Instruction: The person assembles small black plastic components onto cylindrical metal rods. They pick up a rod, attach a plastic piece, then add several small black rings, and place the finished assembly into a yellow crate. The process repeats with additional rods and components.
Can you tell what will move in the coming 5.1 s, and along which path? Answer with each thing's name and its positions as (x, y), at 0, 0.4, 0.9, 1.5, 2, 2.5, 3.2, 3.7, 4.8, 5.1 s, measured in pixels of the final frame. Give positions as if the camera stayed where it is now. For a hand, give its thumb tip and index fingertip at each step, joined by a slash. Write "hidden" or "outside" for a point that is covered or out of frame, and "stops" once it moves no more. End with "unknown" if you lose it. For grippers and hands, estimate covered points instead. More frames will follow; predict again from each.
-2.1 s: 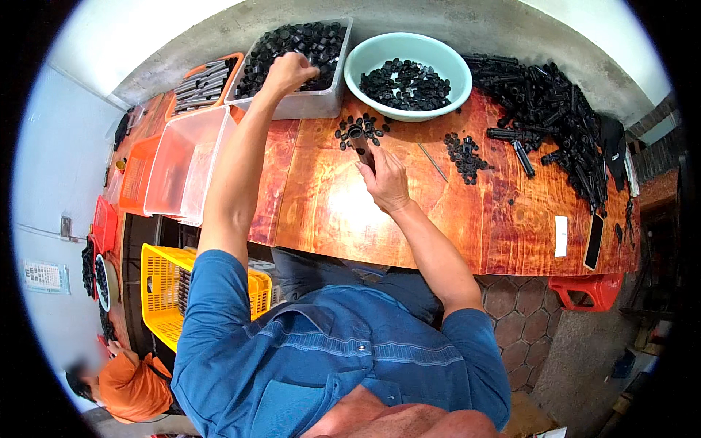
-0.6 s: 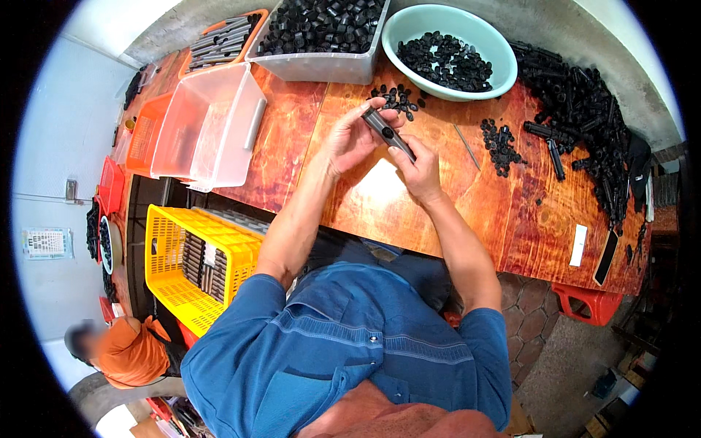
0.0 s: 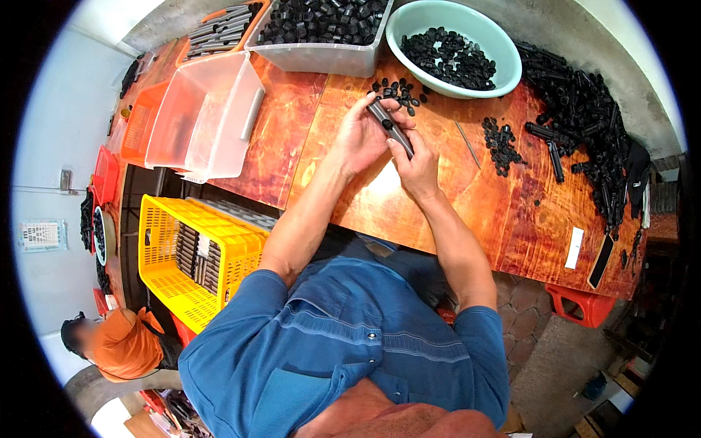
grey metal tube with side hole: (391, 128) (393, 127) (391, 132) (392, 129) (400, 141) (402, 147) (401, 149) (399, 147) (394, 147) (394, 145)
thin metal pick tool: (468, 146) (468, 146) (468, 146) (468, 146) (472, 145) (444, 140) (414, 148) (386, 153) (382, 147) (376, 144)
left hand: (368, 94)/(392, 103) (376, 90)/(400, 97) (376, 111)/(393, 108) (383, 114)/(397, 110) (395, 123)/(411, 123) (397, 128)/(416, 124) (398, 130)/(414, 126) (398, 128)/(410, 124) (393, 128)/(410, 122) (391, 125)/(407, 125)
right hand: (390, 141)/(397, 132) (391, 139)/(396, 137) (389, 146)/(392, 141) (416, 138)/(418, 135) (483, 151)/(487, 151) (444, 140)/(449, 134) (424, 147)/(426, 142) (408, 148)/(407, 143) (414, 144)/(415, 141) (413, 139)/(415, 139)

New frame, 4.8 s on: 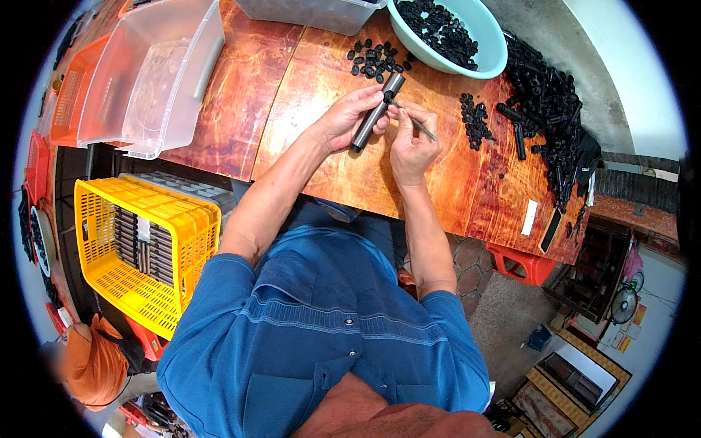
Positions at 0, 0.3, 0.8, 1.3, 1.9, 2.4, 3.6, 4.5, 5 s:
grey metal tube with side hole: (377, 113) (376, 110) (376, 108) (374, 103) (368, 94) (369, 92) (364, 97) (365, 97) (369, 101)
thin metal pick tool: (415, 122) (415, 118) (446, 114) (441, 123) (440, 126) stops
small black oval plastic button: hidden hidden hidden hidden hidden hidden (396, 118) (398, 120) (393, 102)
left hand: (380, 93)/(395, 89) (377, 89)/(392, 91) (373, 87)/(393, 88) (370, 83)/(385, 81) (358, 75)/(370, 70) (364, 70)/(372, 69) (354, 66)/(371, 64) (365, 69)/(365, 62) (360, 71)/(378, 77)
right hand: (402, 112)/(404, 110) (401, 107)/(405, 108) (440, 118)/(445, 119) (443, 129)/(451, 129) (416, 109)/(419, 107) (395, 80)/(398, 74) (396, 124)/(398, 111) (400, 125)/(404, 115) (395, 111)/(399, 98)

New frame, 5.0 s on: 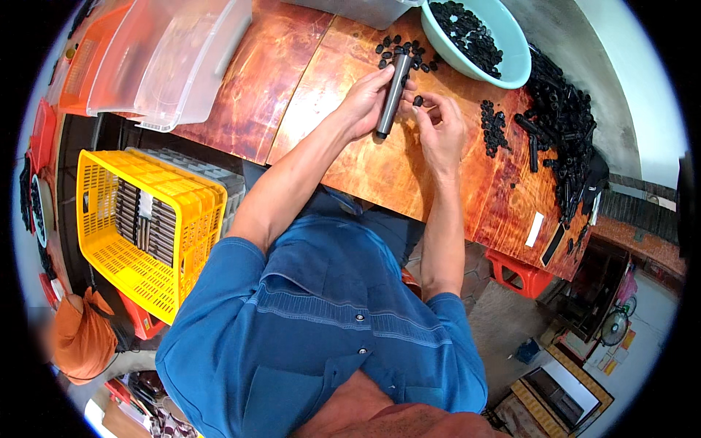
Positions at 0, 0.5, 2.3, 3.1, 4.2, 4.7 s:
grey metal tube with side hole: (393, 96) (396, 103) (392, 112) (393, 116) (386, 118) (379, 117)
left hand: (388, 65)/(404, 74) (397, 73)/(410, 79) (402, 86)/(415, 92) (407, 95)/(416, 99) (392, 127)/(402, 110) (383, 129)/(389, 110)
right hand: (418, 110)/(423, 97) (407, 99)/(415, 87) (416, 108)/(419, 98) (418, 103)/(417, 99) (402, 122)/(404, 111) (405, 100)/(404, 99)

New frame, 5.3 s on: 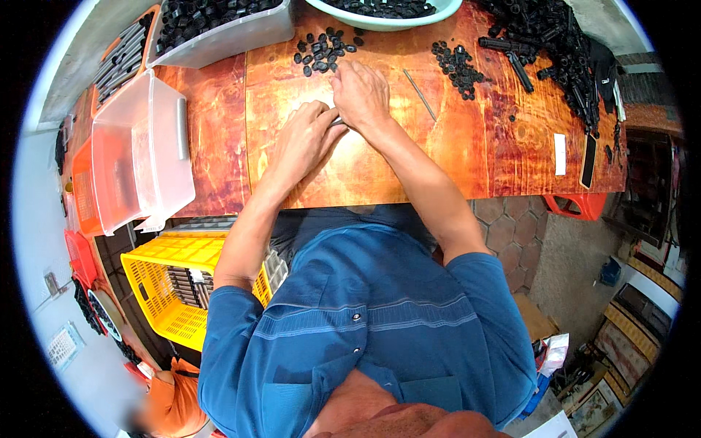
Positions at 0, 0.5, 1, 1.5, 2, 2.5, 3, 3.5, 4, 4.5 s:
grey metal tube with side hole: (335, 122) (340, 126) (339, 123) (341, 120) (346, 126) (327, 113) (323, 128) (315, 121) (302, 111) (331, 121)
left hand: (344, 129)/(339, 112) (345, 136)/(341, 118) (348, 133)/(342, 116) (349, 129)/(341, 113) (350, 137)/(341, 123) (339, 112)/(332, 97) (303, 107)/(330, 103) (298, 104)/(318, 100) (333, 115)/(327, 116) (352, 115)/(338, 122)
right hand: (335, 81)/(343, 74) (336, 82)/(343, 76) (336, 76)/(344, 70) (339, 76)/(346, 71) (341, 77)/(346, 72) (368, 64)/(366, 72) (342, 116)/(346, 105) (338, 153)/(340, 130) (369, 110)/(368, 105) (360, 112)/(360, 112)

